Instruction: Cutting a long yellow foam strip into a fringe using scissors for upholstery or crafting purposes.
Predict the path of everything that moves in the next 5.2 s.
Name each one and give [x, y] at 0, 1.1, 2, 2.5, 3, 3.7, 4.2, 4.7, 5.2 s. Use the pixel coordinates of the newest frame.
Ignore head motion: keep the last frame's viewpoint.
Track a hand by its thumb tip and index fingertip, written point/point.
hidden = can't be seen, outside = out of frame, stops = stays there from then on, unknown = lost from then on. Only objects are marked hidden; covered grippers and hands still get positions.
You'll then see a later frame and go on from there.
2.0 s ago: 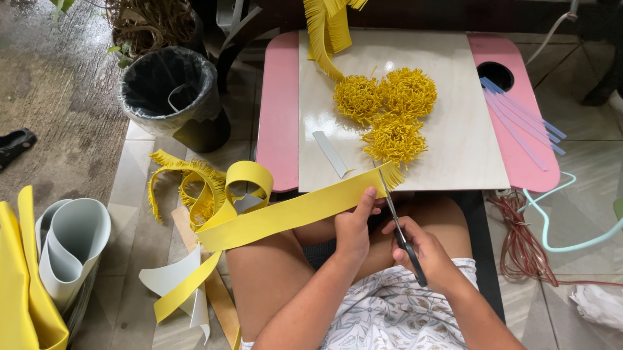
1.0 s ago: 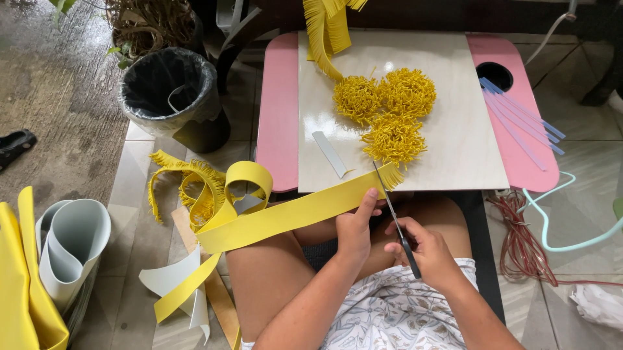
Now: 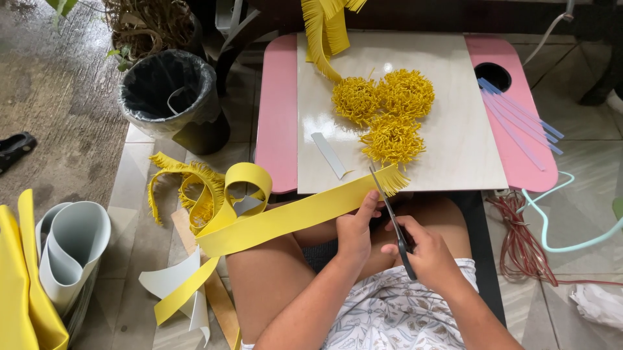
left hand: [373, 196]/[374, 192] [389, 198]/[393, 216] [382, 200]/[383, 204] [372, 195]/[375, 194] stops
right hand: [380, 251]/[390, 230] [397, 241]/[385, 232] [397, 242]/[385, 229] [392, 248]/[382, 233] [388, 249]/[387, 238] [384, 253]/[388, 234] [384, 251]/[393, 235] [399, 255]/[383, 235] [387, 253]/[385, 236]

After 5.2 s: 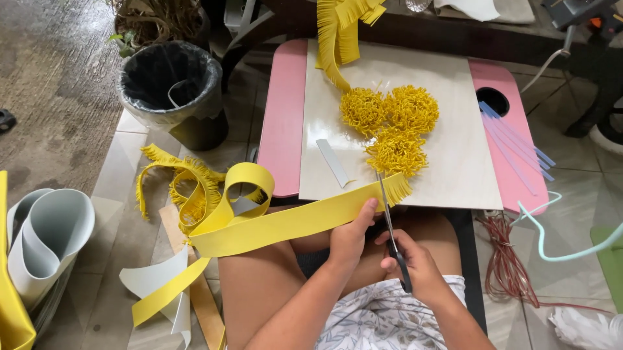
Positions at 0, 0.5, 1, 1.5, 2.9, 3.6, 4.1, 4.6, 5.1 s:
right hand: [381, 261]/[378, 244] [380, 264]/[383, 241] [380, 260]/[387, 245] [383, 259]/[388, 250] [377, 260]/[384, 245] [379, 259]/[387, 244] [378, 259]/[387, 240] [376, 262]/[388, 235] [376, 263]/[390, 235]

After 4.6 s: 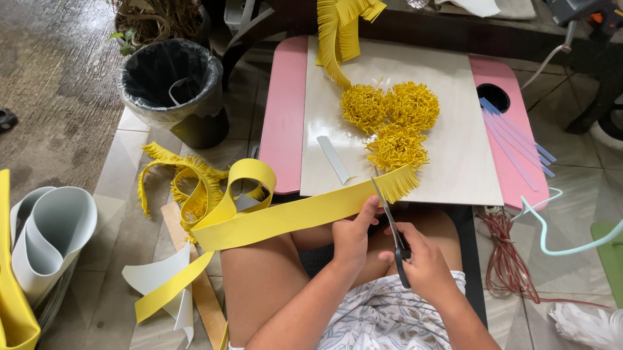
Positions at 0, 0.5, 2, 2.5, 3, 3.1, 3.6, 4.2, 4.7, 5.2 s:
right hand: [377, 259]/[389, 233] [377, 260]/[391, 233] [396, 258]/[382, 240] [384, 254]/[382, 240] [388, 257]/[382, 240] [382, 256]/[384, 241] stops

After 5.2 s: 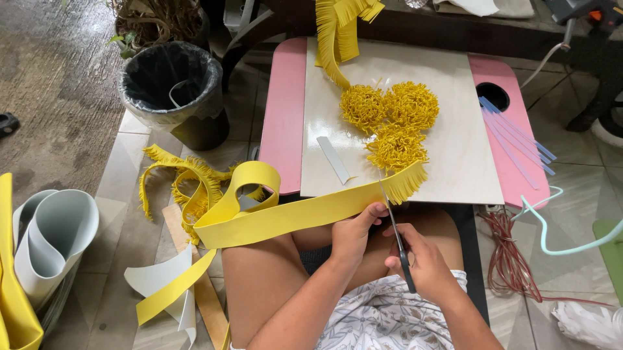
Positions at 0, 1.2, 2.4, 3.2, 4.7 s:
long yellow foam strip: [274, 220] [280, 217] [285, 218] [300, 173] [303, 244]
black-handled scissors: [398, 239] [403, 228] [407, 224] [462, 213] [500, 227]
left hand: [379, 205]/[379, 205] [388, 213]/[390, 221] [374, 206]/[369, 183] [243, 246]/[253, 214] [323, 321]/[298, 245]
right hand: [381, 261]/[388, 237] [398, 248]/[385, 233] [401, 239]/[391, 229] [458, 226]/[441, 216] [480, 240]/[472, 234]

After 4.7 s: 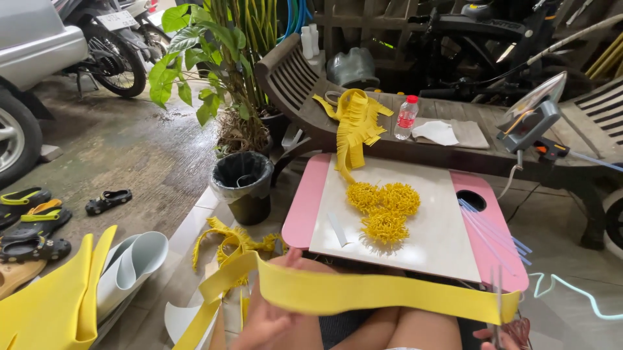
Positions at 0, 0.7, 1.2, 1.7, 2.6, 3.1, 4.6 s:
long yellow foam strip: [307, 293] [312, 291] [252, 298] [297, 290] [277, 267] [266, 236] [269, 236]
black-handled scissors: [497, 321] [433, 320] [384, 287] [380, 284] [373, 260] [372, 261] [373, 269]
left hand: [303, 309]/[296, 261] [340, 298]/[306, 193] unknown
right hand: [480, 333]/[473, 328] [425, 335]/[416, 327] [378, 299]/[372, 296] [375, 297]/[368, 292] [363, 268]/[360, 266] [358, 283]/[369, 259] [360, 279]/[362, 277]

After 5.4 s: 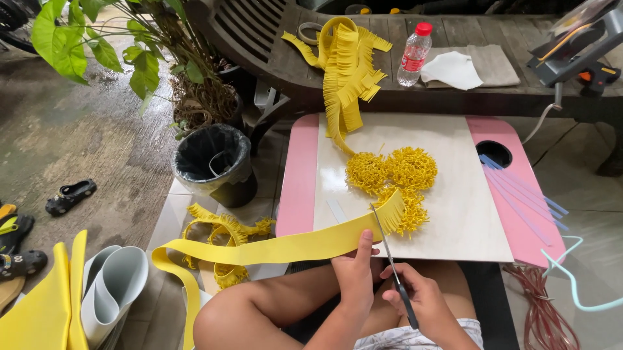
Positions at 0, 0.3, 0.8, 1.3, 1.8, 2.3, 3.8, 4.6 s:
long yellow foam strip: [256, 252] [255, 252] [255, 253] [266, 258] [265, 261] [261, 267] [263, 259] [262, 256]
left hand: [367, 234]/[364, 228] [367, 234]/[366, 227] [370, 239]/[369, 233] [382, 257]/[381, 255] [383, 257]/[382, 256] [364, 246]/[365, 245] [373, 246]/[373, 244] [375, 244]/[377, 242]
right hand: [382, 292]/[382, 280] [381, 291]/[383, 281] [385, 290]/[385, 282] [399, 289]/[388, 275] [394, 287]/[388, 274] [395, 299]/[380, 283] [390, 296]/[386, 284] [387, 293]/[390, 284]

